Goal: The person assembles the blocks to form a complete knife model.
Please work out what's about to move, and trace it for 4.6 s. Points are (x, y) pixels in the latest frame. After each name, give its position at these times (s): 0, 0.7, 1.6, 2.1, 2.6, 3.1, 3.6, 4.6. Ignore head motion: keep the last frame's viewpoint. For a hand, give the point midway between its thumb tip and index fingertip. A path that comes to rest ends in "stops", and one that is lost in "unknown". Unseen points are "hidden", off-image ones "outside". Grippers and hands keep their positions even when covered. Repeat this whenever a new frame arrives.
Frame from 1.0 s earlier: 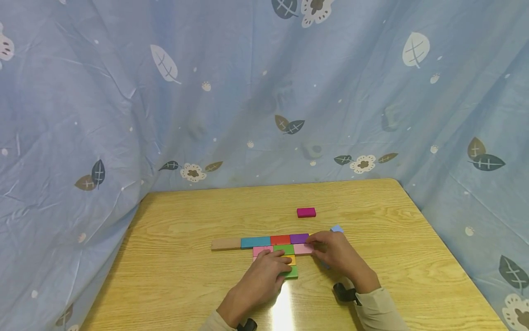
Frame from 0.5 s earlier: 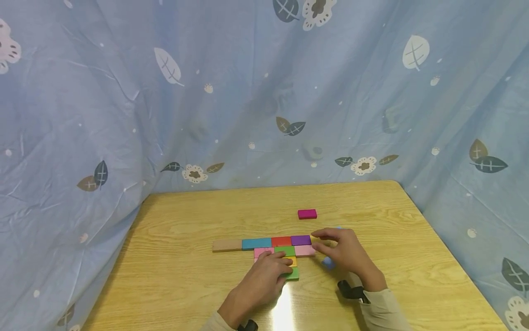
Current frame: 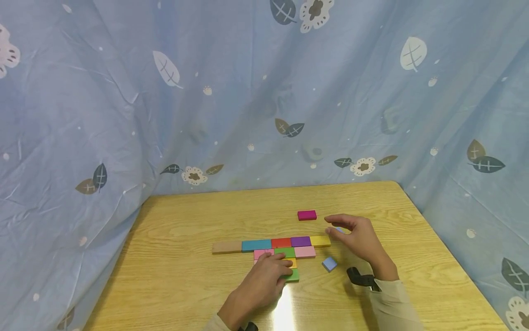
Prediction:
magenta rectangular block: (307, 215) (307, 215) (306, 216) (318, 218) (332, 239) (328, 253) (315, 258) (307, 262)
right hand: (328, 227) (320, 213) (314, 215) (326, 219) (342, 241) (338, 253) (324, 258) (313, 261)

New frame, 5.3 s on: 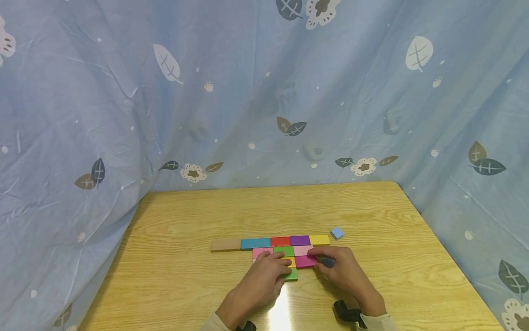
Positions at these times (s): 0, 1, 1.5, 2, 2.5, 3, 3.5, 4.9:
right hand: (313, 261) (312, 262) (312, 261) (319, 251) (341, 225) (341, 222) (340, 227) (341, 233)

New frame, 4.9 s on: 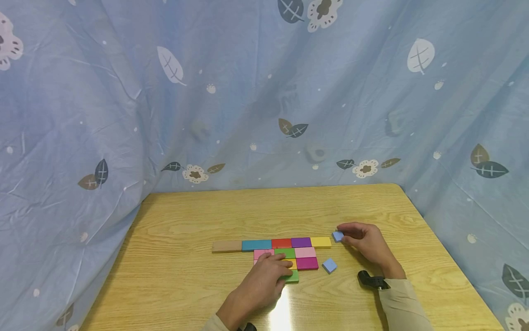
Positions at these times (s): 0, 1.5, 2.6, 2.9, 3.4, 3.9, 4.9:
small light blue square block: (338, 236) (344, 241) (321, 250) stops
right hand: (342, 235) (349, 240) (325, 250) (324, 251) (323, 252) (325, 250) (333, 268)

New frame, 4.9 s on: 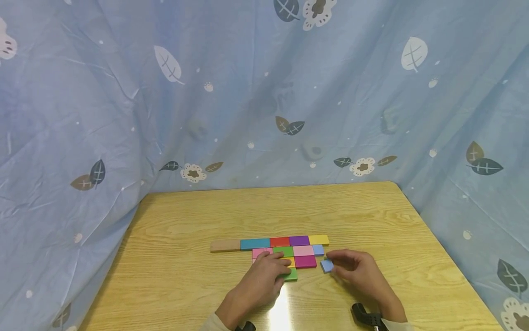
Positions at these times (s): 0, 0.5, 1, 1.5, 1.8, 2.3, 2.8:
small light blue square block: (327, 266) (325, 265) (306, 270) (303, 272) stops
right hand: (331, 265) (330, 265) (310, 271) (306, 275) stops

